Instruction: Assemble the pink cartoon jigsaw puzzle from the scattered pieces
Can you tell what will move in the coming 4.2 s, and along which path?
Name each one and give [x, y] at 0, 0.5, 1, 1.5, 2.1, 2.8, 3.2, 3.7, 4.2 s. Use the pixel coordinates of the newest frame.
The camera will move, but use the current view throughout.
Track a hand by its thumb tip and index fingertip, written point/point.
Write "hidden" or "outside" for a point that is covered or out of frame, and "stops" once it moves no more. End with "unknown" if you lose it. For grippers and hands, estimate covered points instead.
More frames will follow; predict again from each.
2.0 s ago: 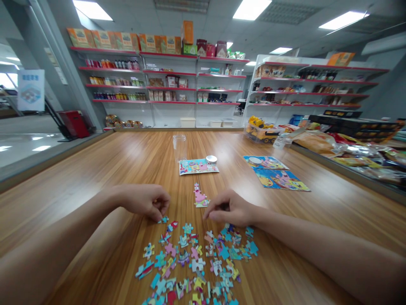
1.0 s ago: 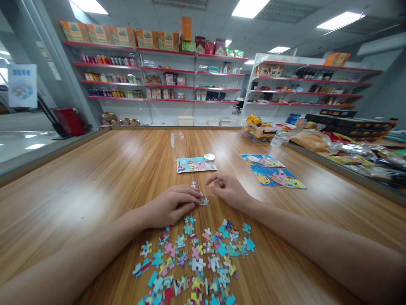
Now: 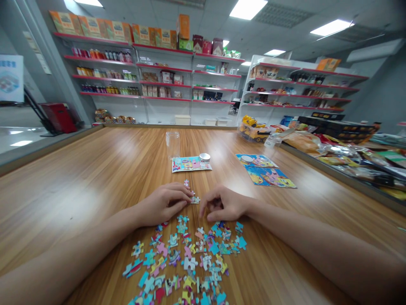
partly assembled pink cartoon puzzle: [192, 195] [191, 195] [192, 195] [192, 196] [193, 196] [190, 196] [190, 196] [186, 192] [184, 191]
small pale multicolored puzzle piece: hidden hidden hidden hidden hidden [184, 277] [188, 222] [194, 207] hidden
left hand: [188, 203]/[194, 206] [183, 234]/[202, 202] [186, 234]/[203, 205] [184, 239]/[202, 204] [186, 241]/[202, 196] [190, 220]/[197, 188] [187, 207]/[196, 194] [183, 196]/[189, 193] [183, 197]/[191, 194]
right hand: [208, 222]/[201, 220] [200, 242]/[195, 228] outside outside/[186, 293] outside [199, 275]/[184, 280] [195, 222]/[197, 229] [196, 202]/[199, 198] [200, 195]/[207, 195]

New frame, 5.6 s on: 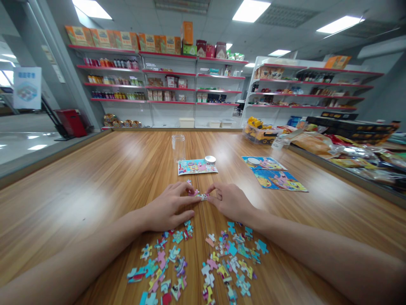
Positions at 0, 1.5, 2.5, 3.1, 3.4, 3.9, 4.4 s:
left hand: [194, 214]/[206, 201] [186, 198]/[199, 198] [192, 201]/[196, 199] [191, 202]/[195, 200] [191, 202]/[196, 200] [191, 201]/[196, 201] [177, 191]/[179, 194]
right hand: [209, 196]/[208, 194] [210, 197]/[207, 199] [211, 201]/[208, 202] [212, 193]/[211, 197] stops

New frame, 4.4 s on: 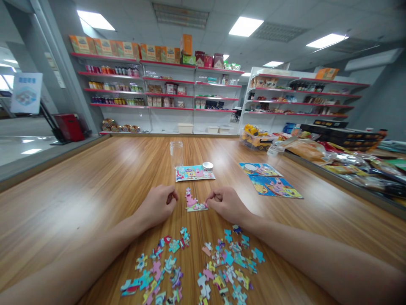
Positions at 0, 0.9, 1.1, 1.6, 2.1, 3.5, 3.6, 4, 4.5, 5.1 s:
pink and yellow puzzle piece: [208, 274] [208, 274] [208, 274] [208, 274] [208, 274] [195, 263] [195, 261] [190, 240] [189, 239] [195, 230]
left hand: [174, 198]/[176, 201] [176, 206]/[178, 208] [175, 206]/[178, 208] [184, 234]/[187, 232] [198, 267]/[213, 265] [197, 273]/[201, 259] [197, 268]/[195, 261] [192, 236]/[186, 237] [184, 225]/[189, 229] [184, 227]/[190, 232]
right hand: [209, 201]/[207, 205] [208, 204]/[207, 208] [209, 204]/[207, 208] [209, 206]/[207, 209] [210, 236]/[205, 239] [212, 236]/[207, 240] [212, 237]/[208, 240] [212, 238]/[201, 248] [203, 245]/[192, 244] [204, 226]/[198, 229]

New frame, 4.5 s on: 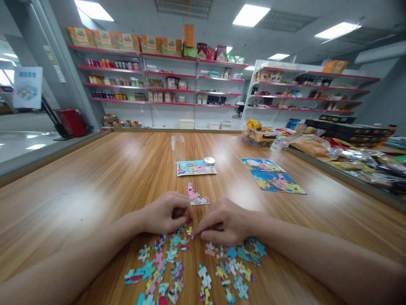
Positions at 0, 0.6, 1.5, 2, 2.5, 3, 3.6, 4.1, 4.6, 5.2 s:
pink and yellow puzzle piece: [190, 232] [197, 223] [197, 225] [196, 222] [197, 224] [197, 223] [197, 225] [197, 221] [188, 213] [187, 204]
left hand: [186, 219]/[191, 222] [186, 221]/[192, 225] [187, 222]/[192, 225] [189, 223]/[191, 227] [188, 199]/[196, 202] [187, 199]/[197, 203] [188, 204]/[199, 206] [194, 220]/[199, 214] [189, 216]/[184, 217] [185, 202]/[186, 204]
right hand: [205, 238]/[194, 238] [206, 220]/[200, 223] [201, 229]/[204, 225] [203, 225]/[201, 223] [202, 222]/[202, 224] [202, 223]/[203, 224] [203, 225]/[204, 226] [204, 220]/[202, 220] [206, 208]/[199, 208] [205, 210]/[199, 212]

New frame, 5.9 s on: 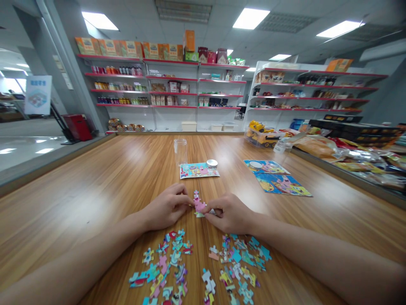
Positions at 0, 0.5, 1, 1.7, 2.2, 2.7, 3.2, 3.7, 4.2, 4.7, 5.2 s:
turquoise puzzle piece: hidden hidden hidden hidden hidden hidden [180, 243] [193, 241] stops
left hand: [189, 203]/[198, 207] [180, 205]/[197, 210] [180, 206]/[197, 208] [183, 204]/[198, 208] [183, 207]/[197, 212] [191, 245]/[182, 234] [181, 253]/[186, 239] [195, 244]/[186, 233] [193, 254]/[185, 233] [193, 243]/[188, 235] [195, 237]/[192, 232]
right hand: [207, 214]/[200, 214] [207, 214]/[202, 215] [210, 208]/[208, 211] [207, 211]/[205, 215] [208, 210]/[205, 215] [220, 243]/[214, 250] [216, 250]/[218, 250] [213, 247]/[211, 249] [208, 246]/[211, 247] [207, 241]/[214, 245] [207, 242]/[199, 245]

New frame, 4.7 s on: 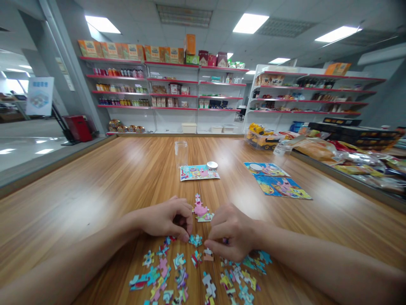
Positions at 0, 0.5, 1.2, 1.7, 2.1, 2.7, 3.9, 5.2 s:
turquoise puzzle piece: [196, 241] [193, 241] [188, 243] hidden hidden hidden hidden hidden
left hand: [193, 246]/[188, 237] [195, 240]/[192, 234] [190, 243]/[187, 238] [186, 247]/[190, 238] [193, 244]/[192, 235] [196, 260]/[192, 234] [198, 228]/[190, 230] [202, 217]/[208, 220]
right hand: [208, 244]/[214, 248] [207, 245]/[200, 247] [210, 258]/[201, 261] [210, 249]/[196, 248] [209, 255]/[195, 257] [206, 247]/[201, 249] [205, 238]/[200, 239] [210, 208]/[211, 213]

